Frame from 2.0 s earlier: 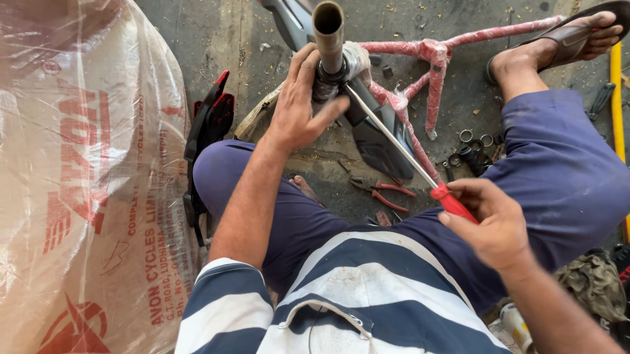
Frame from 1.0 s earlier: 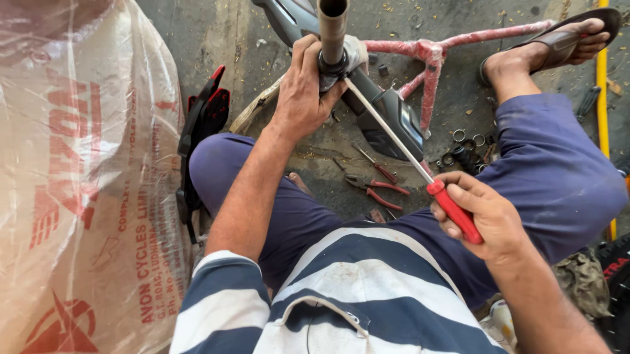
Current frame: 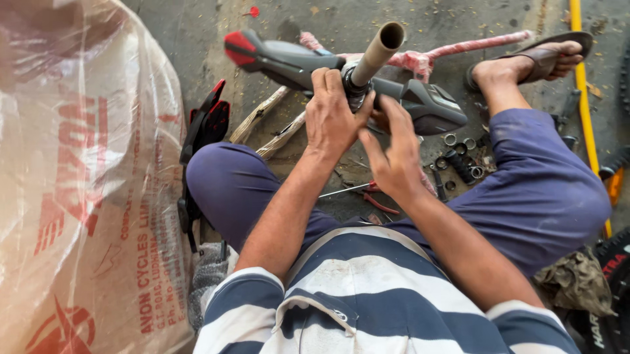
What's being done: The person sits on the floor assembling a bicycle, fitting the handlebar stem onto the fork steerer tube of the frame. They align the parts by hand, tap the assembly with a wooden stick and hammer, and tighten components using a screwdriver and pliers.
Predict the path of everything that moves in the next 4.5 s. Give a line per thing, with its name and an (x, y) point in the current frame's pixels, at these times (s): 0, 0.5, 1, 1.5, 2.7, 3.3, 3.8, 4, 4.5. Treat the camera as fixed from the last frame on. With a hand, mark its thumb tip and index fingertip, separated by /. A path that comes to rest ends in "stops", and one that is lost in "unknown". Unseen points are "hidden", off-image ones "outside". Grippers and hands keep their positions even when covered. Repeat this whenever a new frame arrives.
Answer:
bicycle fork with black and red mudguard: (355, 85) (366, 83) (382, 71) (380, 77) (349, 95) (350, 99) (351, 96) (350, 93) (344, 96)
left hand: (371, 94)/(338, 72) (349, 90)/(345, 80) (356, 131)/(354, 126) (347, 180)/(346, 179) (339, 125)/(332, 57) (341, 126)/(333, 56) (356, 130)/(357, 69) (350, 126)/(343, 55) (340, 132)/(335, 61)
right hand: (362, 138)/(375, 104) (363, 112)/(382, 76) (374, 99)/(398, 61) (366, 101)/(398, 61) (342, 119)/(380, 68) (340, 115)/(374, 73) (345, 117)/(377, 86) stops

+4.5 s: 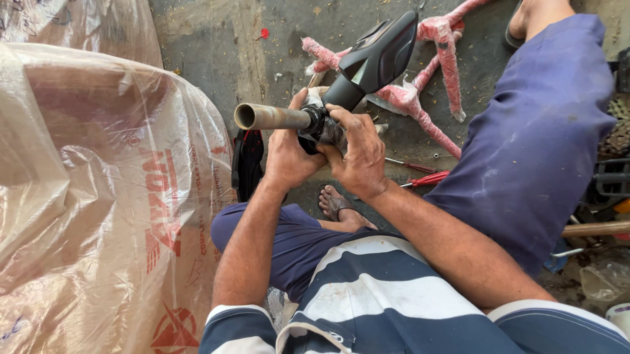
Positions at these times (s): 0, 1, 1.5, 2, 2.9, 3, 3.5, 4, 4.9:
bicycle fork with black and red mudguard: (315, 121) (310, 121) (310, 124) (309, 126) (290, 129) (290, 127) (301, 130) (314, 119) (315, 120)
wooden-handled hammer: (583, 230) (583, 230) (583, 230) (583, 230) (583, 230) (583, 230) (598, 265) (614, 215) (404, 128)
left hand: (327, 153)/(300, 88) (322, 153)/(291, 86) (314, 156)/(307, 94) (313, 157)/(313, 98) (307, 157)/(298, 116) (305, 156)/(296, 116) (317, 157)/(309, 111) (320, 152)/(318, 102) (320, 150)/(313, 99)
right hand: (321, 145)/(332, 110) (317, 145)/(331, 108) (315, 147)/(329, 108) (314, 151)/(335, 113) (499, 213)/(508, 192) (593, 194)/(588, 182) (517, 227)/(524, 228) (556, 137)/(567, 93) (401, 140)/(404, 80)

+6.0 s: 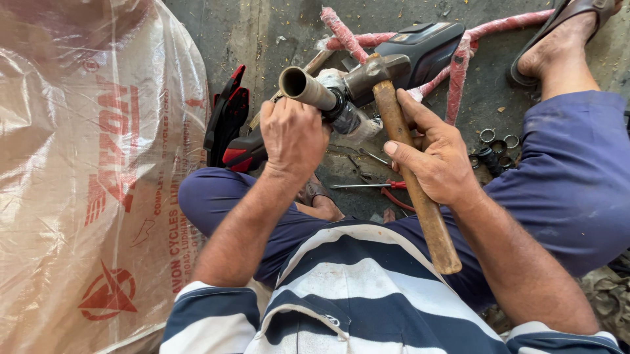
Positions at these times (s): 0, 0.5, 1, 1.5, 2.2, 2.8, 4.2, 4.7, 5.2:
wooden-handled hammer: (402, 144) (410, 147) (411, 146) (413, 149) (532, 143) (573, 122) (414, 182) (365, 179) (365, 179)
left hand: (317, 118)/(311, 107) (325, 113)/(323, 107) (350, 141)/(325, 88) (330, 132)/(341, 66) (331, 131)/(336, 71) (329, 125)/(331, 76) (316, 121)/(315, 78) (316, 121)/(319, 72) (319, 132)/(302, 60)
right hand: (389, 148)/(398, 94) (393, 145)/(403, 91) (395, 144)/(405, 91) (398, 146)/(407, 97) (518, 111)/(578, 59) (531, 96)/(616, 42) (385, 185)/(366, 163) (320, 131)/(340, 91) (334, 121)/(347, 88)

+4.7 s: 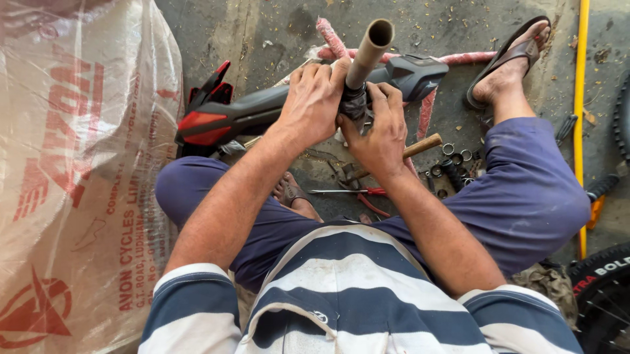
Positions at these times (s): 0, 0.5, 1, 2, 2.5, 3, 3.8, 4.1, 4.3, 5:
bicycle fork with black and red mudguard: (353, 96) (358, 85) (356, 81) (369, 70) (368, 65) (339, 88) (323, 107) (303, 102) (303, 106) (306, 87)
left hand: (330, 111)/(345, 62) (331, 122)/(338, 45) (343, 124)/(329, 52) (356, 94)/(368, 53) (366, 88)/(365, 47) (348, 104)/(333, 78) (335, 114)/(318, 94) (321, 108)/(301, 91) (321, 108)/(299, 89) (319, 99)/(296, 74)
right hand: (340, 117)/(368, 79) (352, 110)/(372, 78) (346, 104)/(360, 71) (372, 99)/(365, 56) (350, 144)/(406, 83) (375, 169)/(396, 105) (380, 163)/(384, 107) (363, 192)/(361, 178) (360, 171)/(356, 162) (312, 166)/(309, 159)

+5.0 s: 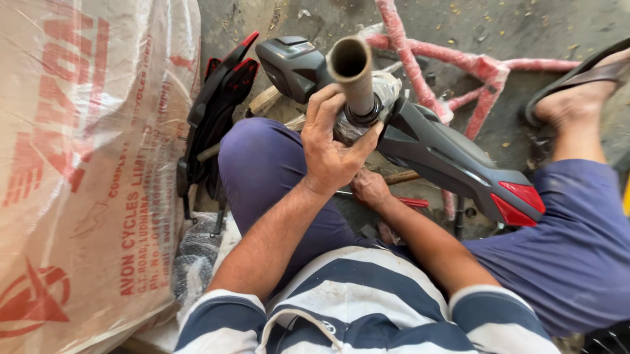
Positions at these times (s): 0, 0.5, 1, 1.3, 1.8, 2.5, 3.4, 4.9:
bicycle fork with black and red mudguard: (362, 112) (378, 129) (391, 135) (391, 136) (389, 136) (388, 135) (387, 133) (370, 152)
left hand: (376, 127)/(353, 94) (387, 145)/(366, 115) (394, 156)/(378, 127) (394, 154)/(378, 125) (393, 153)/(376, 124) (392, 153)/(374, 122) (389, 153)/(371, 119) (384, 164)/(372, 133)
right hand: (339, 179)/(337, 170) (406, 174)/(409, 167) (406, 151)/(425, 144) (405, 152)/(420, 147) (403, 154)/(408, 146) (403, 151)/(409, 145) (402, 149)/(407, 140) unknown

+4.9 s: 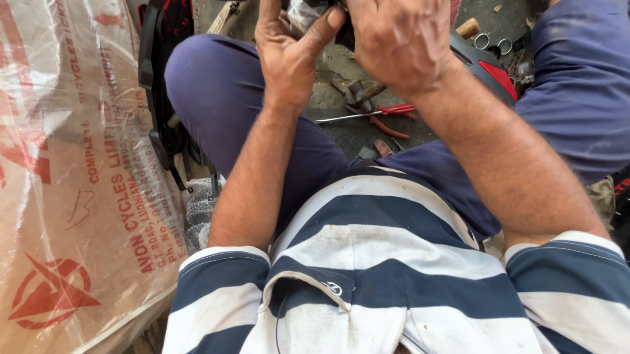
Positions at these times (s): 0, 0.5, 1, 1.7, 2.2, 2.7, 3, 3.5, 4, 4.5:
bicycle fork with black and red mudguard: (317, 10) outside outside outside outside outside outside outside outside (312, 0)
left hand: (336, 18)/outside (360, 15)/outside (414, 23)/outside (364, 28)/outside (362, 30)/outside (359, 30)/outside (358, 30)/outside (355, 29)/outside (353, 28)/outside (328, 24)/outside

